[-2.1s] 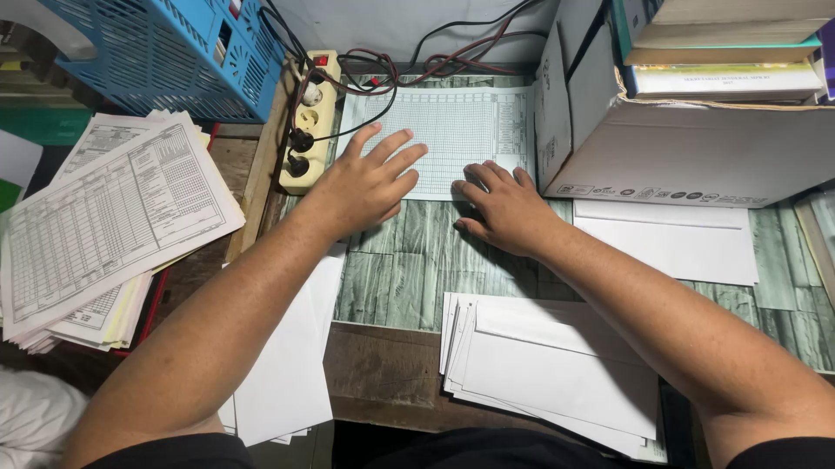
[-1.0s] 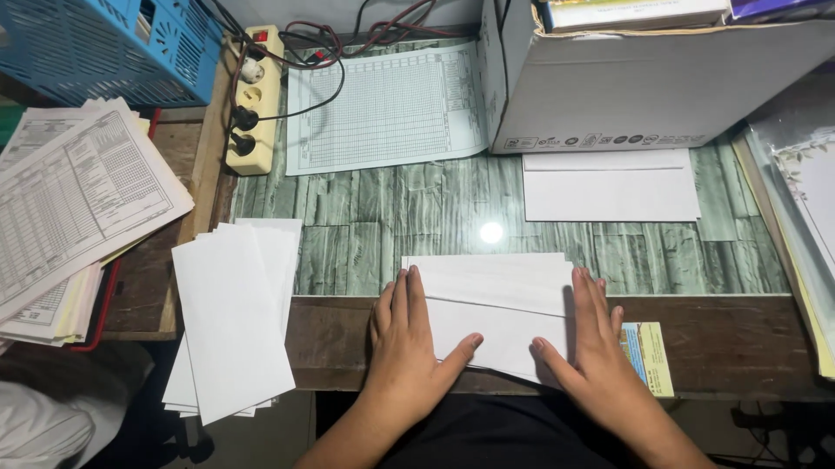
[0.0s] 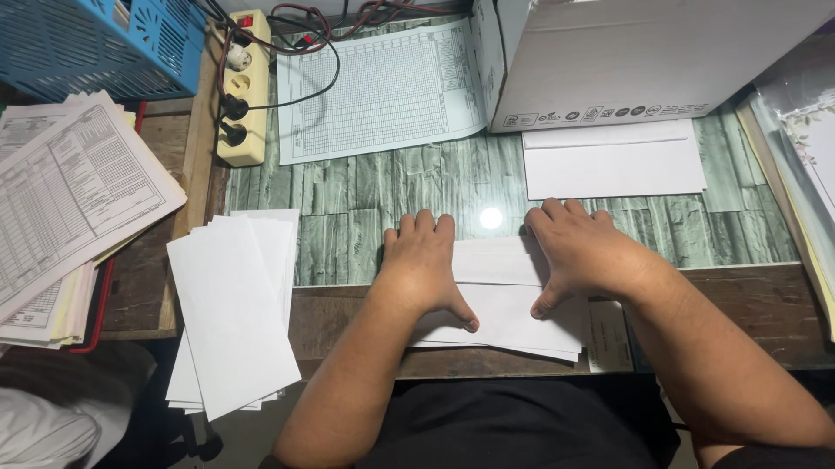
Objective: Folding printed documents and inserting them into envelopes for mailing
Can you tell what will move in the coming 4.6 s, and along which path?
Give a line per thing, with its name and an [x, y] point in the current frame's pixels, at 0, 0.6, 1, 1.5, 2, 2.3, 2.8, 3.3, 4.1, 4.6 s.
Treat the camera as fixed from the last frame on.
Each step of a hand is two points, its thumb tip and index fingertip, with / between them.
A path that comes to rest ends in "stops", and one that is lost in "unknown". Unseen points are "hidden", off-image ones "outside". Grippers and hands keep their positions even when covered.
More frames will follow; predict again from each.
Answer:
stack of white envelopes: [498, 294] [499, 294] [498, 296] [502, 295] [511, 278] [517, 282] [511, 287] [508, 274] [627, 160] [618, 159]
left hand: [474, 326]/[445, 240] [474, 324]/[447, 241] [473, 327]/[447, 242] [464, 327]/[450, 255] [451, 293]/[420, 242] [445, 310]/[430, 259] [430, 322]/[421, 255] [441, 294]/[427, 260] [550, 171]/[521, 133] [568, 173]/[528, 122]
right hand: [535, 323]/[536, 230] [534, 321]/[534, 234] [533, 321]/[534, 233] [551, 313]/[538, 256] [573, 302]/[596, 228] [586, 302]/[610, 262] [605, 324]/[610, 264] [581, 290]/[592, 264] [703, 168]/[715, 130] [695, 156]/[717, 117]

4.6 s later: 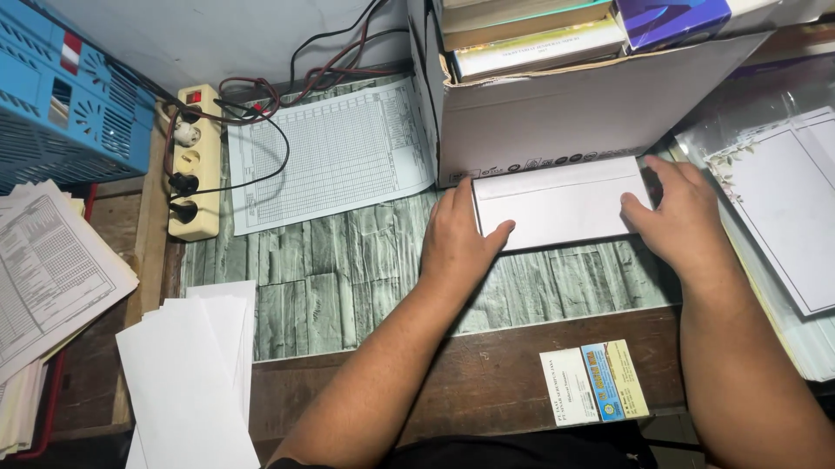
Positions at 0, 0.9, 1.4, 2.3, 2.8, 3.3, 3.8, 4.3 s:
stack of white envelopes: [558, 205] [543, 220] stops
white envelope: [185, 391] [181, 382] [133, 385] [476, 309] [477, 309] [468, 290] [480, 321] [456, 327]
loose pile of white envelopes: [189, 384] [194, 388] [168, 394] [186, 393] stops
left hand: [510, 225]/[466, 178] [246, 381]/[124, 373] [205, 404]/[65, 385] [384, 216]/[337, 190] [380, 219]/[327, 190] [378, 238]/[380, 215] [436, 373]/[419, 298] [419, 324]/[417, 316]
right hand: [630, 197]/[647, 157] [585, 213]/[580, 184] [594, 206]/[591, 179] [549, 296]/[521, 293] [549, 295]/[521, 294] [543, 268]/[545, 239] [522, 277]/[509, 244] [512, 318]/[501, 306]

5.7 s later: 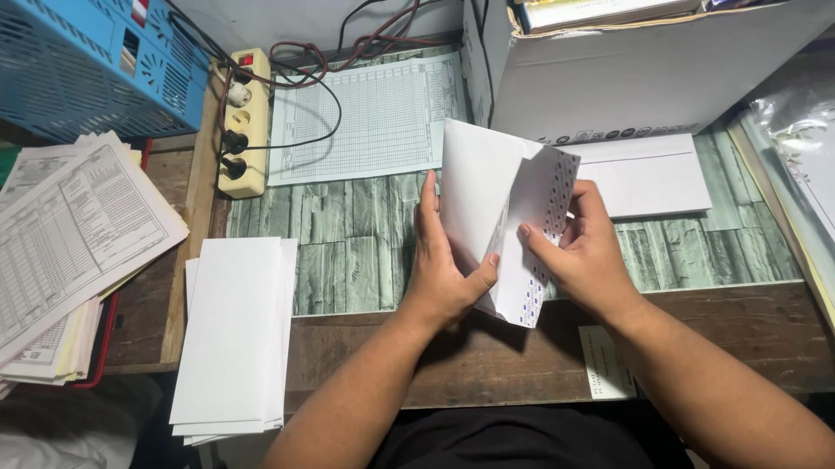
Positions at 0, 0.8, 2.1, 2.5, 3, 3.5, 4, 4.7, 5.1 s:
white envelope: [498, 219] [448, 197] [744, 148] [585, 179] [573, 214] [600, 172] [585, 181] [599, 169] [615, 174]
white printed form: [526, 221] [532, 213] [499, 268] [493, 262] [495, 263] [496, 264] [496, 262] [497, 259] [485, 239]
left hand: [499, 261]/[428, 172] [494, 238]/[399, 178] [475, 231]/[481, 223] [467, 225]/[472, 220] [471, 226]/[475, 220] [472, 224]/[474, 218] [471, 223]/[477, 220] [473, 223]/[479, 215] [481, 228]/[467, 212]
right hand: [525, 226]/[550, 195] [559, 214]/[563, 219] [778, 190]/[804, 127] [577, 184]/[577, 148] [616, 217]/[606, 182] [630, 162]/[626, 117] [600, 198]/[607, 160] [589, 208]/[585, 190] [523, 247]/[515, 206]

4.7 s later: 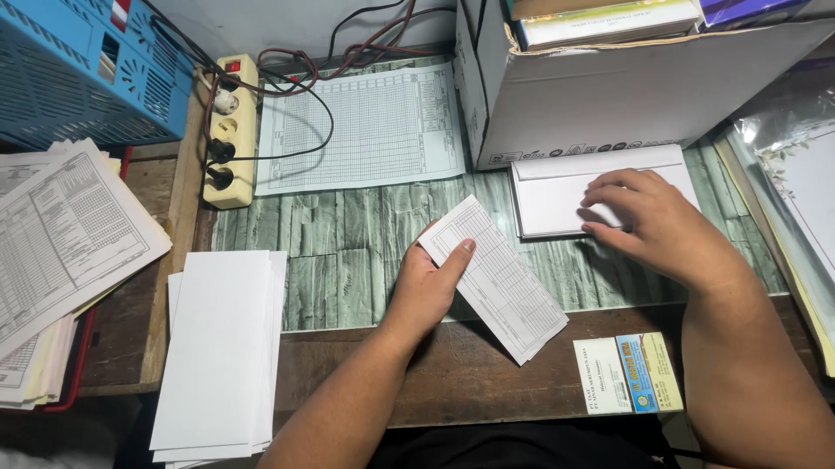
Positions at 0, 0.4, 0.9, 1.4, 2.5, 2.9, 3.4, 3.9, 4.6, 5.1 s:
white printed form: [496, 279] [483, 258] [494, 235] [514, 246] [524, 228] [516, 261] [479, 338] stops
left hand: [471, 242]/[476, 233] [480, 248]/[465, 230] [490, 253]/[470, 239] [475, 249]/[479, 247] [417, 229]/[403, 209] [378, 259]/[371, 244] [398, 343]/[399, 304] [496, 386]/[491, 315] [499, 354]/[450, 279] [427, 348]/[391, 291]
right hand: [587, 226]/[582, 208] [521, 265]/[512, 223] [533, 257]/[539, 229] [546, 259]/[525, 251] [584, 246]/[555, 229] [627, 243]/[626, 217] [579, 336]/[553, 280] [486, 370]/[486, 297] [503, 339]/[507, 270] [552, 357]/[557, 283]

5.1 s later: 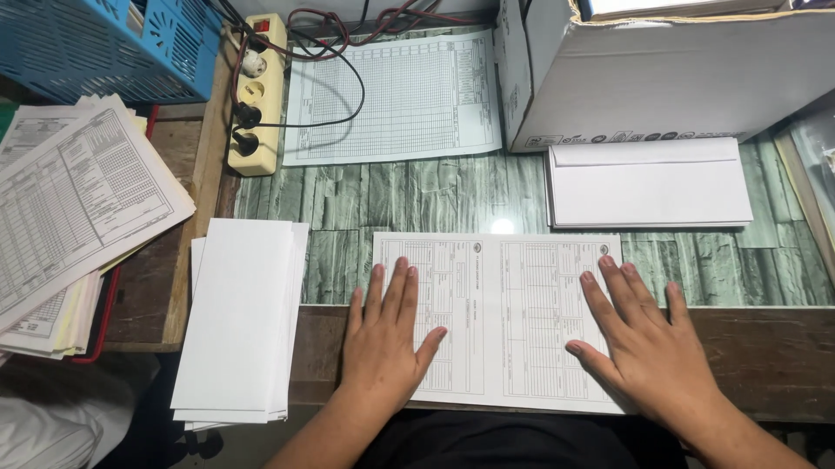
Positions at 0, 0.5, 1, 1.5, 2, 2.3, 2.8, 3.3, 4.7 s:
white printed form: [496, 322] [494, 314] [491, 323] [466, 313] [385, 221] [317, 230] [361, 167] [366, 122] [396, 93]
white envelope: [234, 315] [234, 315] [234, 315] [234, 315] [234, 315] [234, 315] [234, 315] [234, 315] [247, 295]
left hand: [444, 329]/[412, 270] [495, 384]/[484, 305] [472, 393]/[408, 295] [398, 382]/[407, 363] [391, 371]/[368, 353] [400, 361]/[396, 336] [406, 359]/[402, 336] [408, 356]/[405, 334] [286, 327]/[263, 301]
right hand: [572, 348]/[585, 274] [508, 395]/[514, 312] [535, 419]/[535, 328] [529, 388]/[488, 357] [499, 290]/[432, 265] [412, 273]/[374, 262] [420, 195]/[390, 183] [421, 164]/[386, 145] [516, 317]/[489, 292]

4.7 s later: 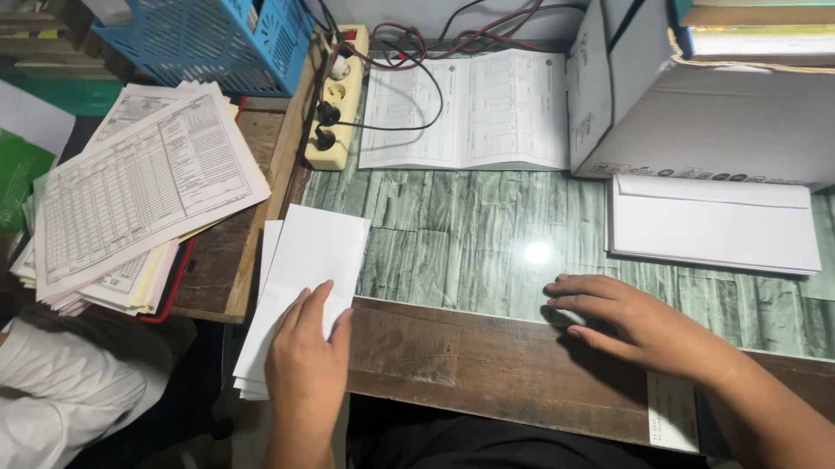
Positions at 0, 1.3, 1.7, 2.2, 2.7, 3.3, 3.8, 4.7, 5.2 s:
white envelope: [308, 280] [377, 233] [593, 234] [573, 252] [592, 253] [557, 234] [546, 251] [613, 205] [691, 222]
folded light blue form: hidden hidden hidden hidden hidden [621, 256] [605, 258] [580, 271] [571, 271]
left hand: [348, 314]/[330, 287] [439, 359]/[423, 352] [576, 237]/[572, 207] [537, 247]/[550, 231] [599, 281]/[566, 226] [595, 289]/[519, 187] [552, 239]/[559, 251] [561, 246]/[568, 257] [558, 243]/[566, 240]
right hand: [573, 333]/[546, 306] [585, 325]/[555, 288] [643, 266]/[644, 198] [629, 264]/[614, 245] [618, 273]/[605, 255] [639, 263]/[636, 249] [634, 253]/[635, 254] [641, 263]/[664, 232] [712, 195]/[727, 170]

